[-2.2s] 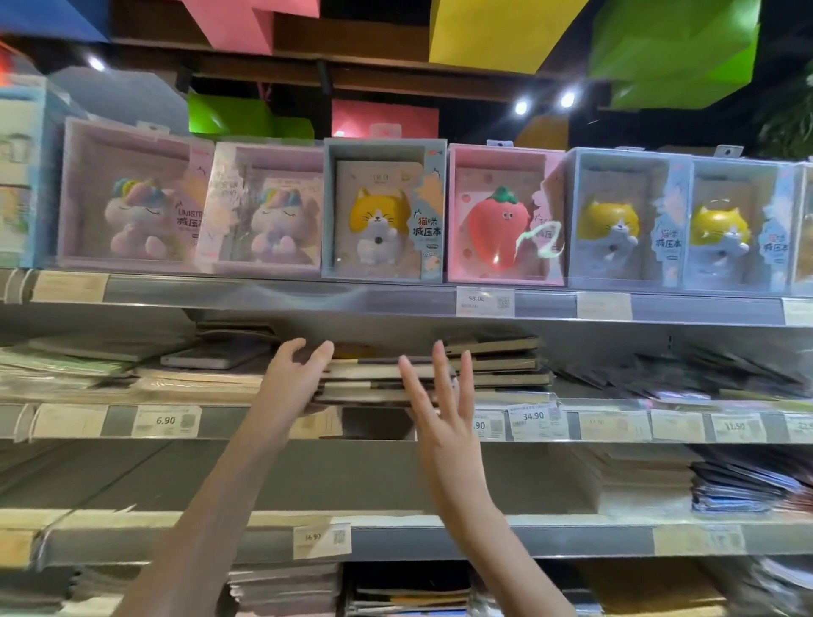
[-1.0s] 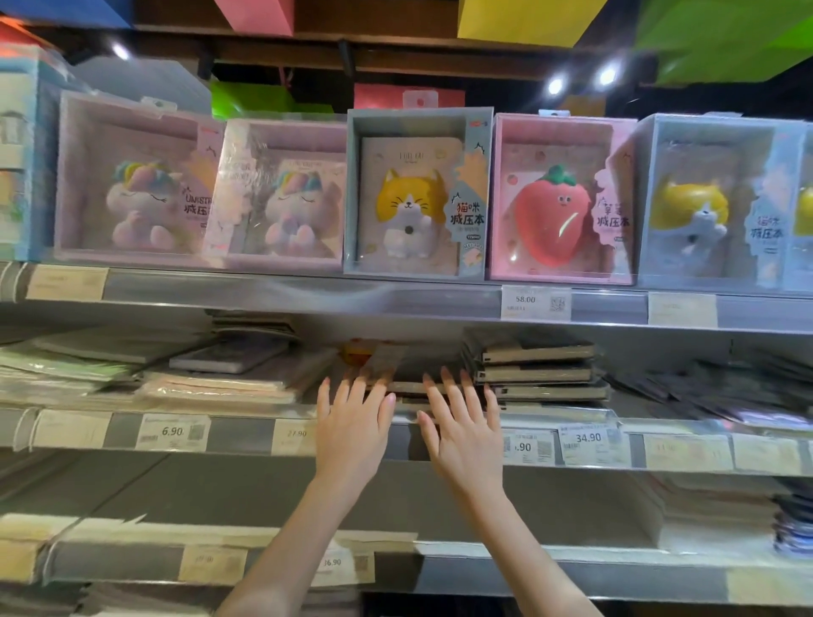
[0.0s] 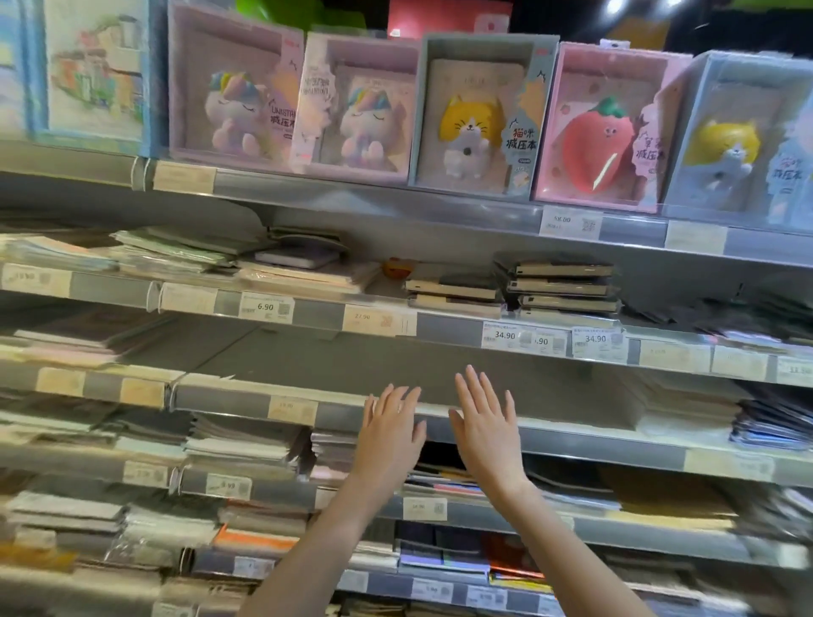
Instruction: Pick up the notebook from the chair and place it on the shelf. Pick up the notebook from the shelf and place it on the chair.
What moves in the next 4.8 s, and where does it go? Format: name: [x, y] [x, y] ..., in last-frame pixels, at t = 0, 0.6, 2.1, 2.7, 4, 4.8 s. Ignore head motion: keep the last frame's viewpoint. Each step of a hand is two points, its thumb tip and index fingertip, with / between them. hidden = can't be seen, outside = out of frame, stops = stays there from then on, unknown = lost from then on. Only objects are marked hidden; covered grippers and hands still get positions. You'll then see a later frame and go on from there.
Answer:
black checkered notebook with tan band: hidden outside outside outside [478, 423] [456, 302]
left hand: [423, 410]/[419, 377] outside outside outside [432, 480]/[426, 457] [438, 350]/[413, 313]
right hand: [452, 408]/[459, 383] outside/[454, 609] outside outside [498, 432]/[503, 380] [472, 288]/[479, 273]

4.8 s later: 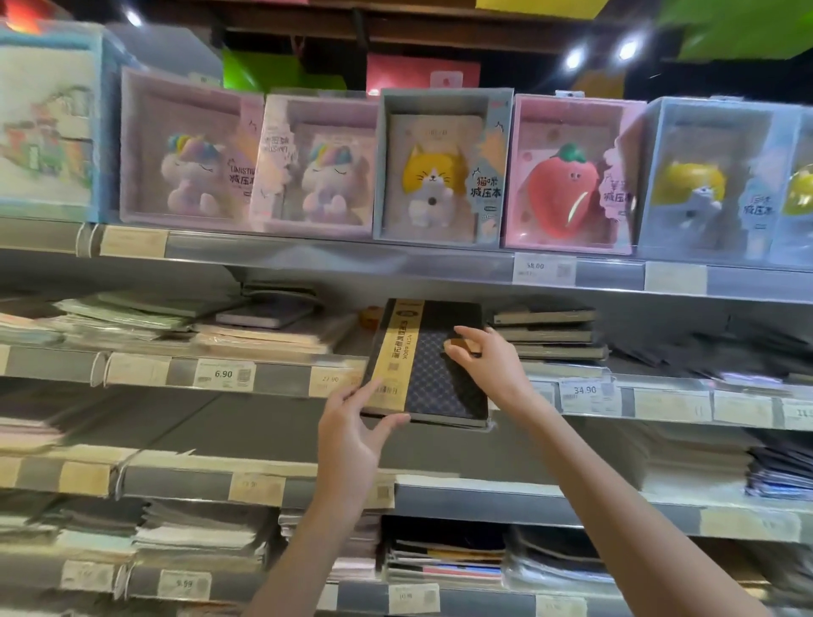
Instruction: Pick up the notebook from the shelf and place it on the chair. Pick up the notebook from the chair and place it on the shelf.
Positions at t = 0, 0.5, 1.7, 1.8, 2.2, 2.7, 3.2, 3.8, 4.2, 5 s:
black checkered notebook with tan band: [427, 360] [432, 345] [432, 323] stops
stack of four black notebooks: [549, 336] [549, 336] [549, 336] [549, 336] [549, 336] [549, 336] [549, 336] [549, 336] [549, 337] [582, 343]
left hand: [409, 416]/[382, 374] [423, 359]/[378, 332] [406, 348]/[389, 320] [410, 352]/[394, 324] [425, 381]/[409, 344] [484, 392]/[474, 358] [528, 357]/[497, 351] [541, 364]/[493, 346] [544, 362]/[497, 342] [569, 361]/[545, 344]
right hand: [446, 342]/[454, 324] [463, 407]/[471, 356] [448, 366]/[460, 350] [449, 375]/[460, 356] [466, 401]/[474, 375] [537, 414]/[545, 397] [598, 383]/[603, 365] [589, 384]/[585, 367] [585, 395]/[578, 349] [619, 389]/[621, 371]

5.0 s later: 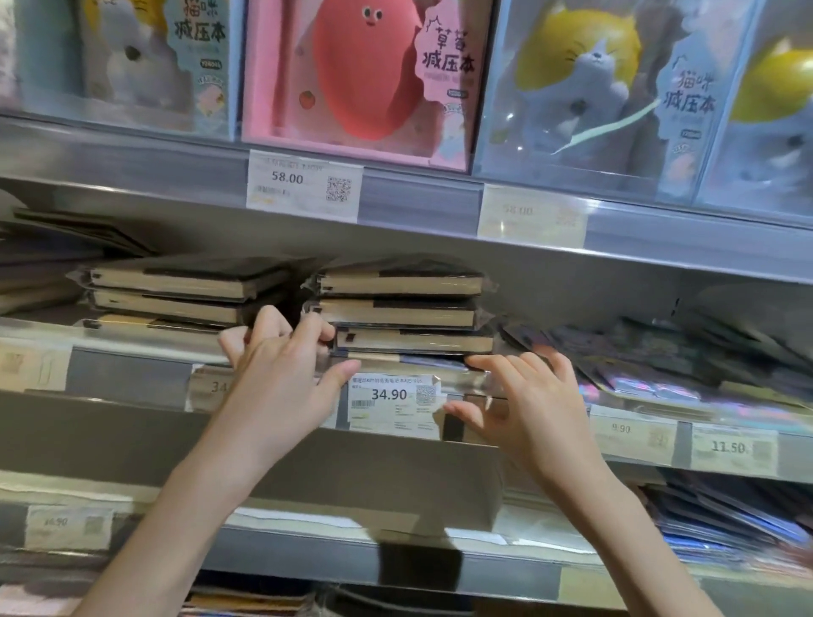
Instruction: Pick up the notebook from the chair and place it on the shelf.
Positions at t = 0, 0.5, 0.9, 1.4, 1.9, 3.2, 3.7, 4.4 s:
stack of four black notebooks: [401, 321] [459, 328] [459, 329] [477, 331] [479, 336] [470, 333] [470, 332] [481, 331]
left hand: [363, 350]/[338, 319] [416, 361]/[396, 330] [416, 321]/[350, 287] [448, 331]/[421, 279] [436, 335]/[426, 271] [411, 306]/[405, 274] [394, 360]/[392, 318] [162, 331]/[150, 289]
right hand: [446, 396]/[473, 366] [509, 400]/[532, 377] [527, 392]/[571, 336] [513, 359]/[583, 275] [529, 366]/[554, 318] [516, 349]/[568, 283] [536, 391]/[540, 351] [322, 405]/[329, 363]

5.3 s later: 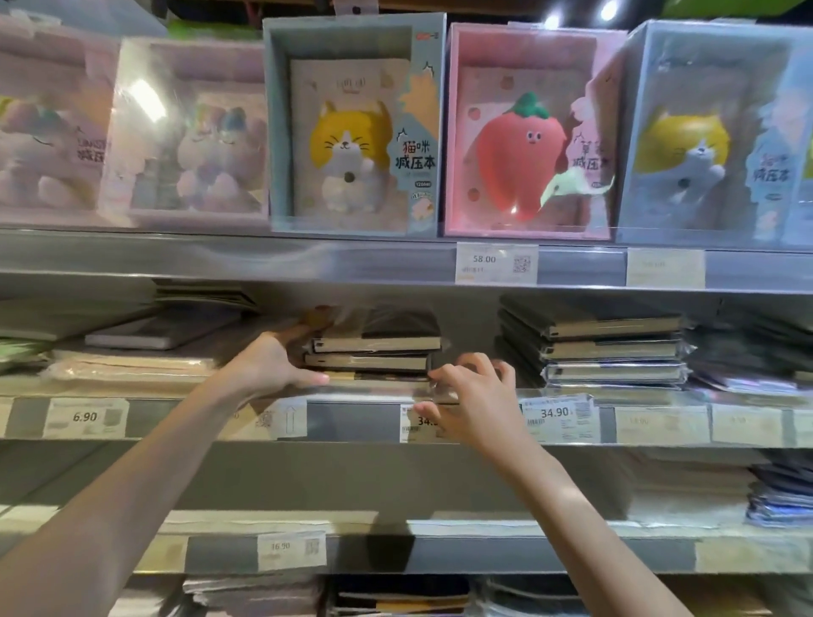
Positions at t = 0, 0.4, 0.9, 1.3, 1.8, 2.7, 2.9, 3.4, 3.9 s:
pair of black wrapped notebooks: [371, 368] [444, 377] [470, 378] stops
black checkered notebook with tan band: [377, 333] [446, 338] [471, 339] [473, 340] [471, 339] [466, 343] stops
left hand: [331, 380]/[321, 341] [394, 372]/[380, 357] [441, 379]/[416, 338] [440, 375]/[405, 347] [429, 346]/[398, 332] [423, 369]/[400, 337] [426, 402]/[423, 348] [436, 524]/[432, 463] outside
right hand: [412, 405]/[433, 382] [487, 415]/[508, 391] [518, 413]/[538, 378] [511, 397]/[531, 373] [513, 397]/[537, 352] [515, 404]/[534, 351] [520, 431]/[531, 372] [522, 545]/[526, 487] outside

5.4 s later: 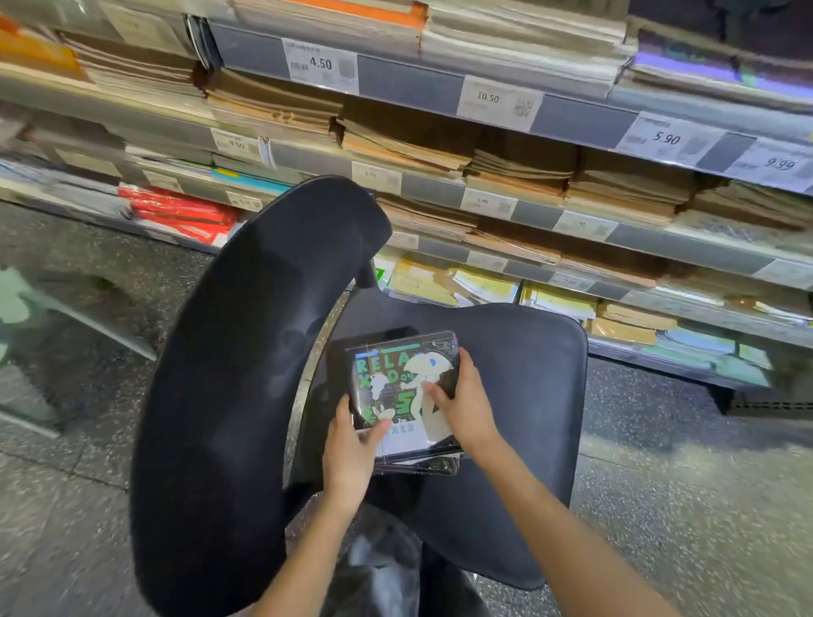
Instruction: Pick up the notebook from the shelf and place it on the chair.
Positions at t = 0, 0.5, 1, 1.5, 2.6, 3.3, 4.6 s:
bunch of RELAX cartoon notebooks: [404, 397] [409, 394] [502, 273] hidden hidden hidden hidden
left hand: [389, 417]/[345, 394] [392, 416]/[357, 386] [468, 297]/[417, 243] unknown
right hand: [427, 381]/[456, 345] [434, 384]/[466, 347] [546, 259]/[600, 197] unknown

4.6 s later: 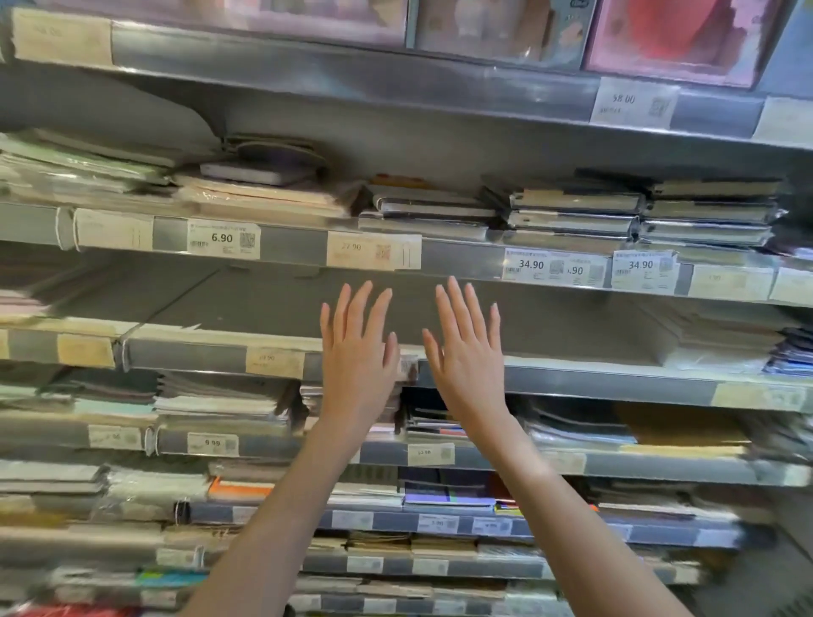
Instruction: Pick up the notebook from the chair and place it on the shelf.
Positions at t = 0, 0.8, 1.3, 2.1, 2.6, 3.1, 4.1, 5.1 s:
RELAX cartoon notebook: outside outside outside outside outside outside [436, 335] [414, 215]
left hand: [389, 332]/[384, 288] [339, 615]/[331, 567] outside outside outside outside [401, 350]/[359, 325] [379, 231]/[349, 253]
right hand: [426, 327]/[441, 287] [386, 588]/[395, 547] outside outside outside outside/[394, 608] [471, 281]/[509, 236] [418, 321]/[431, 266]

